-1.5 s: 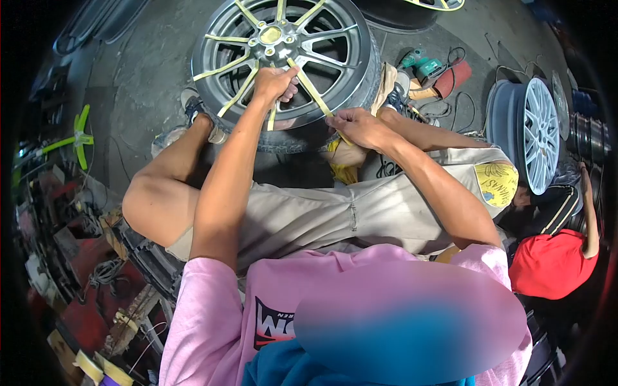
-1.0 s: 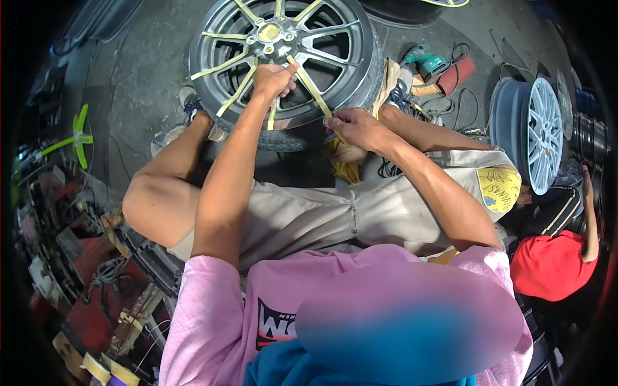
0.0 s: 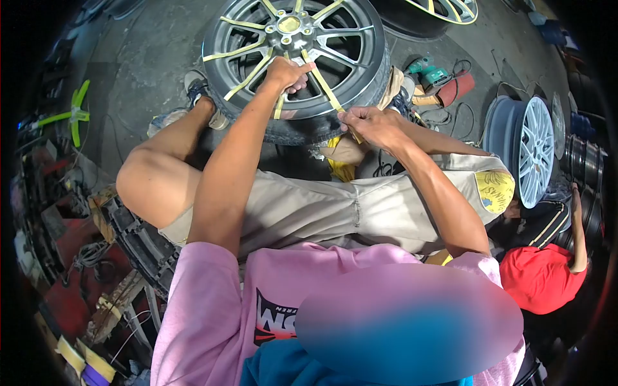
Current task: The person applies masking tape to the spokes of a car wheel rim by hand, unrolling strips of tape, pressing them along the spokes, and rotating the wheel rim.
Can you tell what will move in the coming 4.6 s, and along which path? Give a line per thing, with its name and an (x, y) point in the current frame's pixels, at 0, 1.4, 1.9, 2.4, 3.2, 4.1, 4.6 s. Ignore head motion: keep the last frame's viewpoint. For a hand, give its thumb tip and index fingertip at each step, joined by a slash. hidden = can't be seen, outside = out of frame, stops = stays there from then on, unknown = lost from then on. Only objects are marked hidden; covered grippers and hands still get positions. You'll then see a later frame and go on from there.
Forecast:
left hand: (319, 61)/(303, 77) (325, 70)/(307, 88) (319, 61)/(307, 82) (324, 72)/(306, 87) (326, 78)/(306, 93) (329, 85)/(310, 90) (329, 86)/(314, 94)

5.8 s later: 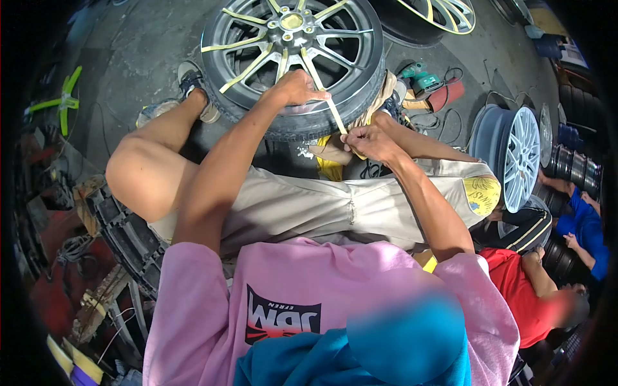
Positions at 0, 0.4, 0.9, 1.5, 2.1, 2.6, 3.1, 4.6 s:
roll of yellow masking tape: (356, 149) (353, 131) (387, 97) (403, 58) (385, 37) (380, 77) (388, 40) (408, 48)
left hand: (330, 98)/(302, 96) (331, 105)/(309, 98) (330, 97)/(309, 87) (195, 29)/(181, 45) (213, 13)/(205, 40) outside/(205, 15) outside (405, 52)/(402, 37)
right hand: (342, 135)/(348, 148) (344, 128)/(350, 130) (385, 95)/(396, 93) (400, 51)/(401, 59) (385, 27)/(383, 34) (387, 60)/(378, 66) (384, 54)/(387, 58) (396, 81)/(401, 70)

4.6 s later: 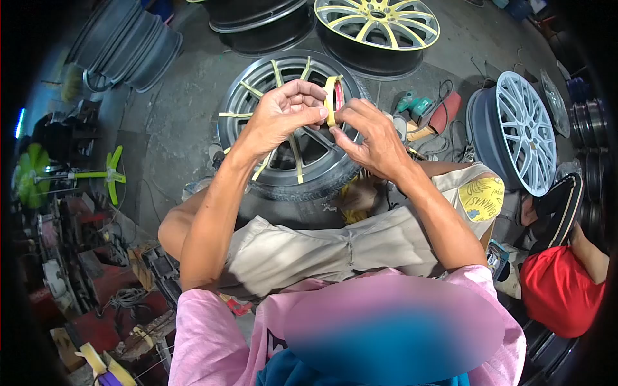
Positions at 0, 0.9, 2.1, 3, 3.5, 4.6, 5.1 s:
roll of yellow masking tape: (334, 100) (335, 104) (334, 135) (334, 132) (341, 127) (325, 106) (327, 109)
left hand: (324, 108)/(326, 94) (332, 116)/(331, 109) (328, 112)/(328, 109) (322, 106)/(324, 99) (332, 109)/(331, 105) (320, 78)/(320, 66) (309, 50)/(298, 15)
right hand: (339, 130)/(340, 119) (339, 134)/(339, 121) (340, 117)/(342, 111) (337, 110)/(340, 102) (340, 110)/(346, 106) (348, 103)/(356, 90) (325, 145)/(330, 130)

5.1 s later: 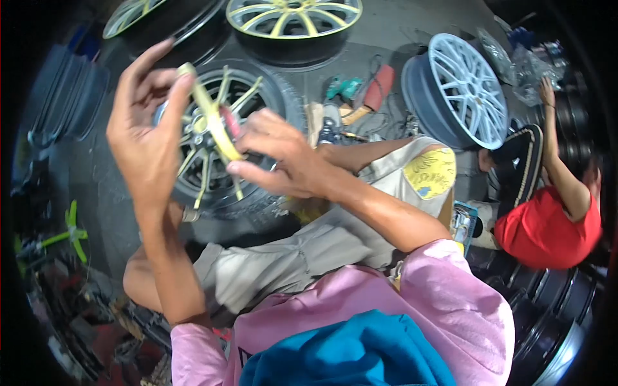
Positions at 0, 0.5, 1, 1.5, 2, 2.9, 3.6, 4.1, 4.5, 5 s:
roll of yellow masking tape: (226, 131) (258, 151) (267, 172) (276, 178) (270, 175) (266, 172) (268, 167) (273, 160) (276, 170) (279, 173)
left hand: (189, 74)/(172, 40) (189, 98)/(179, 84) (213, 128)/(207, 119) (236, 144)/(224, 135) (229, 138)/(220, 139) (228, 135)/(221, 142) (224, 138)/(220, 145) (228, 133)/(229, 150) (229, 133)/(229, 147) (233, 136)/(230, 151)
right hand: (238, 167)/(239, 149) (251, 151)/(258, 161) (261, 176)/(277, 176) (264, 178)/(276, 177) (261, 172)/(275, 173) (254, 169)/(266, 172) (256, 168)/(268, 168) (265, 159)/(271, 151) (267, 157)/(263, 153) (267, 155)/(260, 152)

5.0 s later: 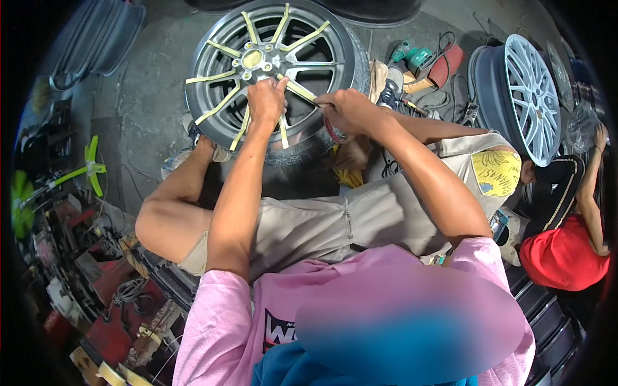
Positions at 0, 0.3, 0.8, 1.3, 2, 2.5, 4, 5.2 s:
roll of yellow masking tape: (337, 126) (341, 130) hidden hidden hidden hidden hidden (344, 116)
left hand: (289, 76)/(282, 92) (290, 77)/(284, 95) (285, 77)/(277, 93) (280, 76)/(273, 91) (284, 75)/(272, 89) (288, 77)/(276, 91) (297, 81)/(295, 104) (316, 94)/(301, 113)
right hand: (327, 105)/(319, 100) (329, 110)/(324, 106) (334, 109)/(333, 111) (330, 105)/(328, 106) (334, 107)/(335, 107) (333, 105)/(333, 107) (333, 107)/(334, 111) (336, 107)/(350, 104)

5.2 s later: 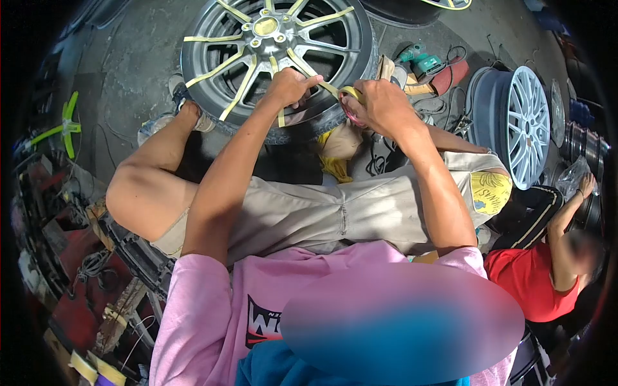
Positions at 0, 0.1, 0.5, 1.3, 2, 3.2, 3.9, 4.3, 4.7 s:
roll of yellow masking tape: (353, 106) (350, 101) (348, 102) (354, 110) (370, 132) (428, 27) (369, 11) (380, 33) (377, 64)
left hand: (324, 77)/(302, 93) (326, 79)/(304, 94) (326, 80)/(304, 91) (327, 80)/(313, 91) (332, 84)/(313, 95) (253, 26)/(225, 40) (188, 48)/(193, 73) (183, 18)/(180, 39) (192, 1)/(184, 18)
right hand: (349, 95)/(362, 95) (345, 95)/(361, 97) (338, 88)/(360, 100) (348, 102)/(366, 107) (363, 128)/(375, 126) (419, 18)/(426, 34) (361, 4)/(361, 11) (368, 14)/(366, 31) (377, 38)/(368, 53)

